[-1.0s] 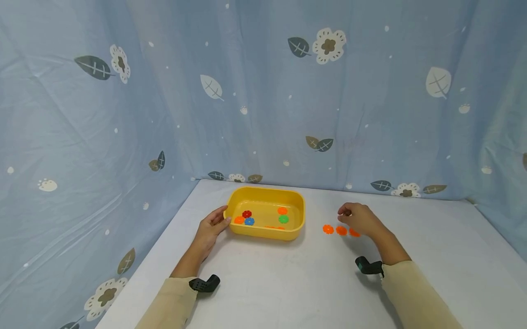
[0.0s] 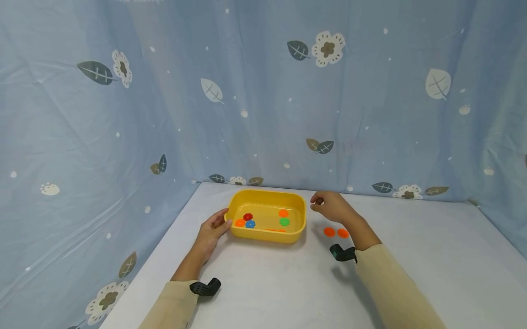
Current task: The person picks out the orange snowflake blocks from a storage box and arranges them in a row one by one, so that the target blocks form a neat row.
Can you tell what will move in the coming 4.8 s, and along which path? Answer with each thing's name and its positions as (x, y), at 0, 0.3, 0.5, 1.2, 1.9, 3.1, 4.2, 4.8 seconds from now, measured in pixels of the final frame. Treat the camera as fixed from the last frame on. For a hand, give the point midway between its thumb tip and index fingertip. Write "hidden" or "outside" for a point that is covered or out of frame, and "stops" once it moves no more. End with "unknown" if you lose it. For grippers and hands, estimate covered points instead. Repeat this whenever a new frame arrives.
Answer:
orange snowflake block: (283, 213) (283, 213) (283, 213) (283, 213) hidden (273, 217) (271, 216) (274, 207)
right hand: (310, 207) (303, 205) (298, 205) (278, 208) (270, 211) (271, 218) (269, 218) (274, 208)

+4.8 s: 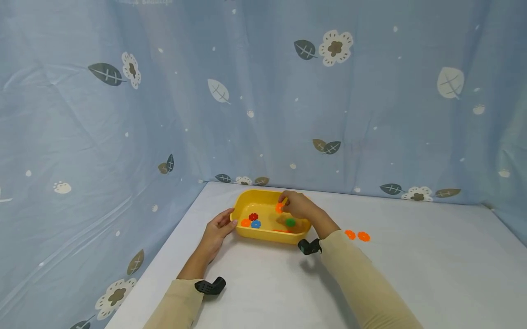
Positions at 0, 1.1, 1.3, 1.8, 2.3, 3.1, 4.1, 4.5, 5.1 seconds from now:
orange snowflake block: (280, 207) (301, 197) (306, 196) (314, 197) (326, 199) (345, 209) (366, 226) (373, 232) (378, 238)
right hand: (279, 209) (302, 197) (306, 196) (315, 196) (327, 199) (347, 208) (368, 227) (376, 233) (381, 239)

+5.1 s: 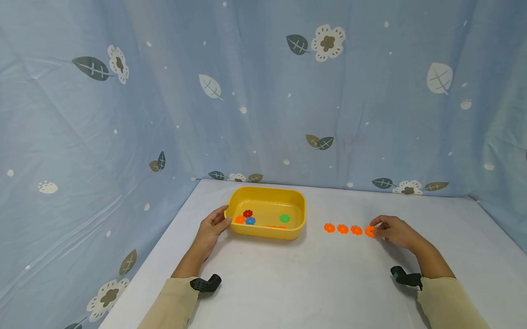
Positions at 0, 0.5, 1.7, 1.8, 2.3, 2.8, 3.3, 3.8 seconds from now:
right hand: (373, 232) (373, 233) (354, 216) (348, 214) (326, 205) (303, 206) (292, 205) (273, 212)

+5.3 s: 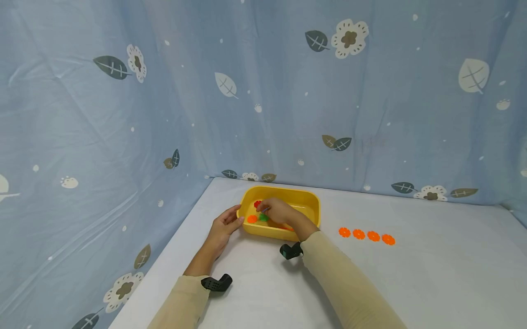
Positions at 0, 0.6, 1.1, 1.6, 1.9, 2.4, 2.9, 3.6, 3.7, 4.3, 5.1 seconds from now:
orange snowflake block: (252, 219) (251, 219) (257, 213) (260, 212) (263, 213) (264, 212) (269, 211) (281, 208) (284, 208) (302, 205) (331, 209)
right hand: (260, 214) (250, 220) (254, 221) (260, 216) (263, 214) (265, 214) (270, 212) (282, 209) (284, 209) (302, 205) (333, 208)

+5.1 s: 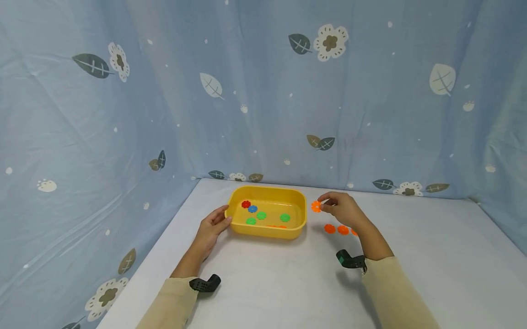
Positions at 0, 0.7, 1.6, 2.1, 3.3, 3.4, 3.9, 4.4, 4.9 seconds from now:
orange snowflake block: (316, 207) (345, 213) (379, 227) (384, 234) stops
right hand: (318, 205) (348, 213) (383, 228) (389, 234) (389, 235) (390, 235) (391, 236) (361, 205) (317, 193)

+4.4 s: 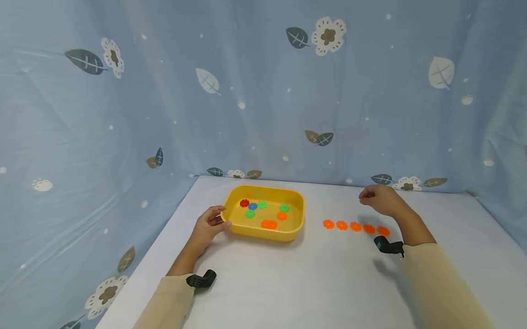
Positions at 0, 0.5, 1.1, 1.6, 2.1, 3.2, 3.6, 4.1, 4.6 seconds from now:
orange snowflake block: (266, 224) (266, 224) (266, 224) (266, 224) (266, 224) (266, 222) (272, 218) (280, 213) (293, 210)
right hand: (360, 201) (316, 189) (283, 199) (269, 213) (266, 221) (264, 221) (272, 217) (280, 214) (294, 209)

